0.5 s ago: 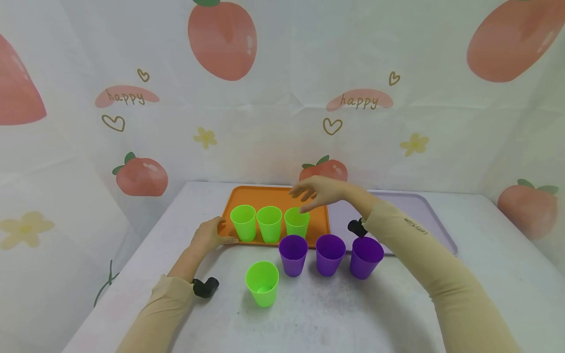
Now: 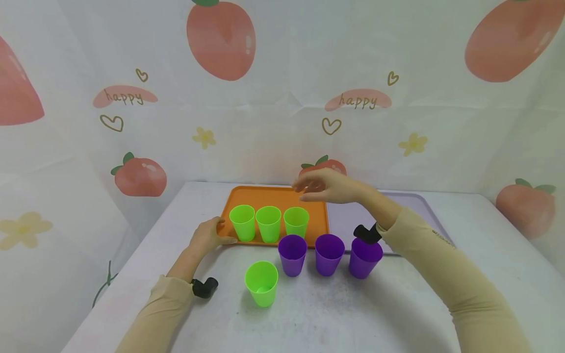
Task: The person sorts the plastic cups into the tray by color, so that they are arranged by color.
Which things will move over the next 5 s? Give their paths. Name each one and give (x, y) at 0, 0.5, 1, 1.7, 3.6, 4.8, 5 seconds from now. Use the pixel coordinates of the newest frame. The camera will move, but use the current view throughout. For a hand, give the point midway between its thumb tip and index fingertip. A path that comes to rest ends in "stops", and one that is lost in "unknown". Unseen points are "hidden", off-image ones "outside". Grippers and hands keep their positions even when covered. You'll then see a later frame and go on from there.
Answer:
green plastic cup: (262, 283) (262, 283) (262, 283) (262, 283) (264, 277) (290, 244) (297, 234)
right hand: (295, 197) (302, 213) (296, 238) (272, 276) (258, 274) (287, 240) (294, 231)

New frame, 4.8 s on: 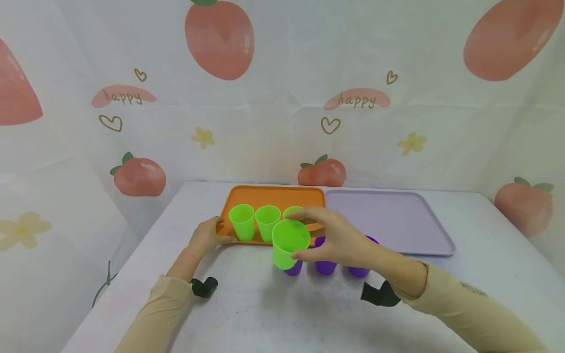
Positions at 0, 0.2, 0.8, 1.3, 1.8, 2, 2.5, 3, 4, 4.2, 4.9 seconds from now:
green plastic cup: (290, 243) (297, 234) (311, 213) (319, 205) (325, 202) (326, 203) (328, 208) (324, 214) (320, 222) stops
right hand: (287, 239) (294, 230) (310, 209) (320, 200) (328, 194) (329, 194) (329, 199) (325, 206) (320, 215) stops

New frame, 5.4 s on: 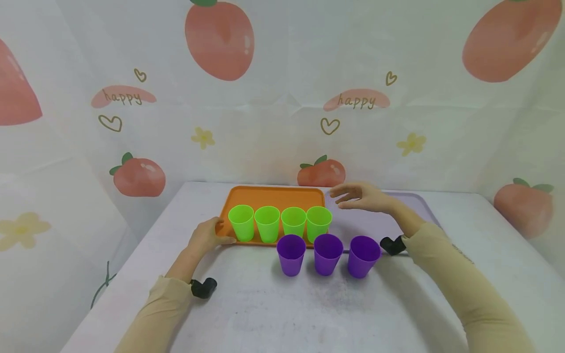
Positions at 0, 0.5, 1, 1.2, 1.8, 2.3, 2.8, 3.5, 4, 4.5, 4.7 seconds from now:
purple plastic cup: (290, 255) (290, 255) (290, 255) (290, 255) (290, 255) (290, 255) (290, 255) (290, 254) (289, 253) (290, 248) (290, 243)
right hand: (334, 201) (381, 202) (428, 225) (435, 235) (437, 242) stops

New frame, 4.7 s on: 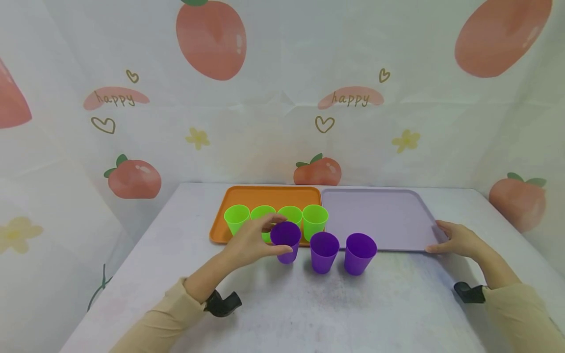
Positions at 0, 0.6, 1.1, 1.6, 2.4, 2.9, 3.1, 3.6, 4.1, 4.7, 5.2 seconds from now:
purple plastic cup: (286, 242) (297, 218) (316, 205) (337, 205) (342, 222) stops
left hand: (286, 237) (297, 213) (318, 199) (338, 200) (346, 216) (346, 221) (345, 220) (342, 216) (327, 231) (322, 247) (324, 248)

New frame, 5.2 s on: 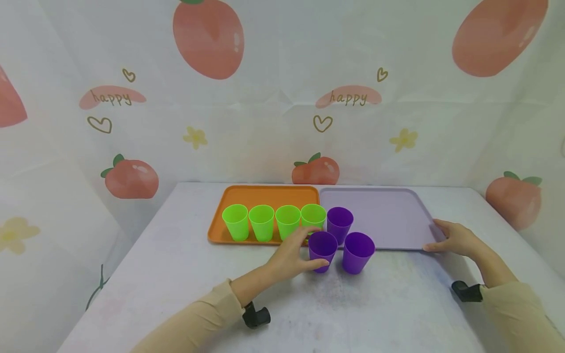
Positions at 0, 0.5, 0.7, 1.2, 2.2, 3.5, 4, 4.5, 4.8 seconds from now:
purple plastic cup: (322, 252) (322, 252) (322, 252) (322, 251) (326, 229) (353, 202) (364, 204) (369, 217) (368, 221)
left hand: (323, 247) (325, 247) (325, 247) (325, 246) (328, 226) (355, 198) (368, 202) (372, 214) (370, 217)

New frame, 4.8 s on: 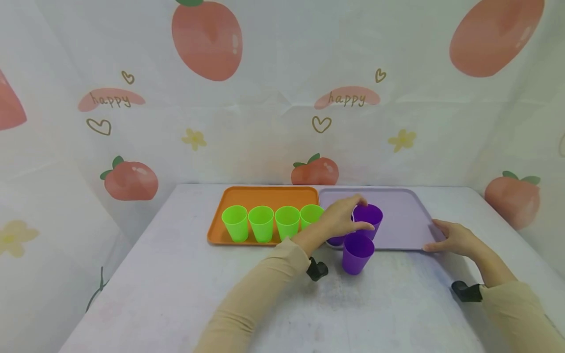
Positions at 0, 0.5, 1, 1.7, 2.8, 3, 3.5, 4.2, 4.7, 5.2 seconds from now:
purple plastic cup: (358, 253) (358, 253) (358, 253) (358, 253) (358, 253) (358, 253) (357, 253) (356, 253) (357, 249) (371, 250)
left hand: (369, 217) (369, 222) (369, 220) (357, 227) (355, 251) (357, 250) (361, 248) (359, 247) (362, 245) (376, 246)

